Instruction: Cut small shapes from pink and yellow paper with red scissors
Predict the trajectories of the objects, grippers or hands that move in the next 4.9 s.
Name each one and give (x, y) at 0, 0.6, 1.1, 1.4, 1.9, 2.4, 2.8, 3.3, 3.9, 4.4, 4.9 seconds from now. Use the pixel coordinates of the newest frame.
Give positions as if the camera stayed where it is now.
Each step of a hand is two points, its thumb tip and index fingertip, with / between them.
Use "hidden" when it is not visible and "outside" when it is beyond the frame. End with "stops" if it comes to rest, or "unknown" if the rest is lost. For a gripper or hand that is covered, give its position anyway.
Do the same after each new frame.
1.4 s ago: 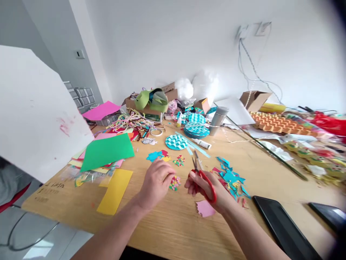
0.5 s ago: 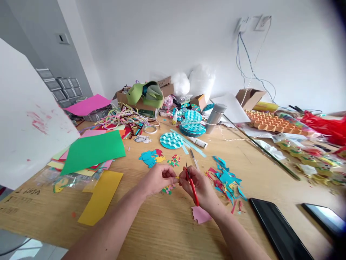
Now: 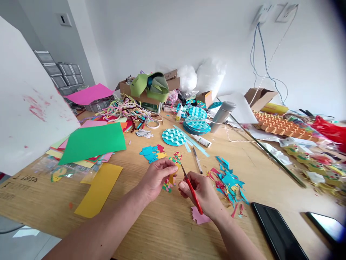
narrow yellow paper strip: (171, 178) (176, 187) (178, 186) (178, 186) (178, 187) (179, 187) (178, 187) (179, 188) (178, 188) (178, 188) (175, 187)
left hand: (180, 169)/(175, 168) (181, 171)/(177, 173) (180, 171)/(176, 171) (180, 171)/(175, 172) (181, 171)/(175, 172) (180, 170)/(175, 171) (180, 170)/(174, 171) (180, 171)/(175, 171) (181, 173)/(176, 173) stops

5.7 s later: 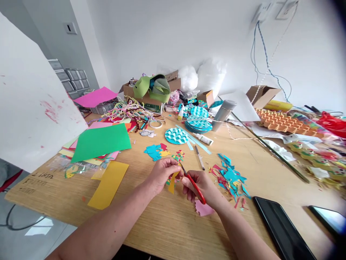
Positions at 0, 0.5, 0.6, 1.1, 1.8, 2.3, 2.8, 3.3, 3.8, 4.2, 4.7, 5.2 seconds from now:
red-handled scissors: (192, 181) (192, 181) (192, 181) (192, 182) (192, 183) (194, 186) (194, 186) (193, 185) (193, 186) (198, 180) (199, 179) (193, 179)
narrow yellow paper strip: (173, 181) (170, 180) (168, 180) (168, 181) (164, 179) (162, 181) (162, 181) (161, 181) (161, 181) (175, 167) (177, 160) (171, 160)
left hand: (183, 167)/(179, 169) (183, 167)/(178, 168) (182, 167)/(178, 168) (182, 167)/(179, 168) (181, 170)/(178, 170) (181, 172)/(178, 173) (182, 173)/(178, 174) (183, 173)/(178, 174) (182, 173)/(178, 174) (169, 148)/(178, 164) (188, 175)/(189, 174) (176, 157)/(179, 163)
right hand: (179, 181)/(186, 187) (178, 180)/(186, 187) (178, 181)/(186, 187) (178, 181)/(186, 187) (178, 184)/(188, 189) (179, 188)/(189, 190) (180, 187)/(188, 191) (181, 186)/(187, 193) (181, 187)/(188, 193) (190, 175)/(189, 190) (196, 170)/(189, 186) (181, 174)/(186, 185)

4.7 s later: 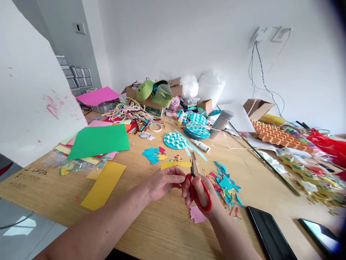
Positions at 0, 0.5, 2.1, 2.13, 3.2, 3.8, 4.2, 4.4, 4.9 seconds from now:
red-handled scissors: (196, 185) (190, 185) stops
narrow yellow paper strip: (176, 165) (170, 164) (168, 163) (168, 163) (169, 161) (171, 160) (175, 160) stops
left hand: (186, 180)/(186, 179) (175, 161)/(177, 168) (181, 171)/(176, 176) (181, 171)/(176, 176) (180, 170)/(175, 174) (179, 171)/(174, 174) (179, 171)/(175, 173) (179, 171)/(175, 173) (180, 173)/(177, 175)
right hand: (194, 175)/(185, 191) (179, 179)/(182, 190) (175, 181)/(180, 191) (175, 181)/(179, 191) (175, 183)/(180, 193) stops

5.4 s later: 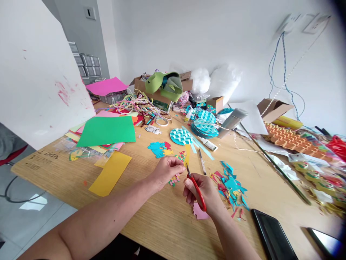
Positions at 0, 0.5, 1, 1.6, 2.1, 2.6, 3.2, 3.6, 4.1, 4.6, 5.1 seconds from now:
narrow yellow paper strip: (187, 156) (189, 155) (188, 158) (189, 157) (190, 158) (194, 159) (196, 162) (196, 163) (199, 166) (204, 171) (203, 174)

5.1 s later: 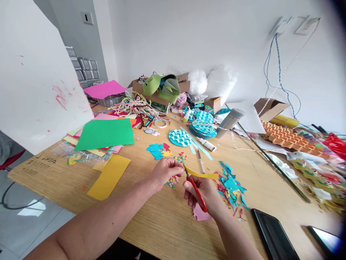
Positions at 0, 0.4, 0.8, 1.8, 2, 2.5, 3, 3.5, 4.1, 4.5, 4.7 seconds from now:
red-handled scissors: (194, 186) (194, 186) (194, 186) (194, 186) (195, 186) (195, 185) (208, 177) (217, 175) (206, 178) (193, 186) (198, 182)
narrow yellow paper strip: (202, 175) (200, 176) (200, 176) (199, 176) (200, 177) (200, 172) (193, 167) (199, 169) (194, 172) (176, 156) (174, 154)
left hand: (186, 170)/(182, 170) (185, 169)/(182, 169) (185, 170)/(182, 170) (184, 169)/(182, 169) (184, 170)/(182, 169) (186, 169)/(181, 168) (185, 167)/(180, 167) (180, 178)/(179, 180) (192, 182)/(187, 182) (183, 163)/(179, 164) (181, 160)/(178, 161)
right hand: (180, 184)/(187, 192) (180, 184)/(187, 192) (180, 184)/(188, 192) (179, 185)/(190, 192) (179, 185)/(189, 192) (180, 184)/(189, 191) (193, 170)/(190, 170) (201, 165)/(201, 170) (190, 171)/(193, 175) (179, 182)/(190, 189) (184, 176)/(192, 183)

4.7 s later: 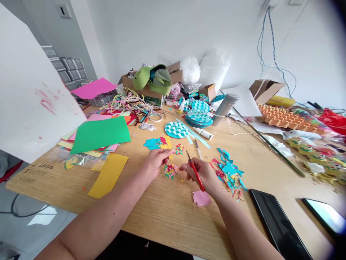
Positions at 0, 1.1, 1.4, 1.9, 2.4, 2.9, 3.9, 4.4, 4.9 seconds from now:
red-handled scissors: (195, 170) (199, 166) (201, 165) (190, 174) stops
narrow yellow paper strip: (170, 147) (172, 152) (176, 155) (168, 149) (170, 151) stops
left hand: (176, 152)/(175, 153) (185, 162)/(180, 162) (185, 162)/(181, 163) (175, 152)/(172, 152) (179, 155)/(176, 155) (180, 156)/(176, 157) (181, 158)/(176, 160) stops
right hand: (180, 167)/(190, 172) (182, 164)/(186, 166) (184, 162)/(188, 163) (175, 171)/(185, 178) (176, 169)/(183, 178) stops

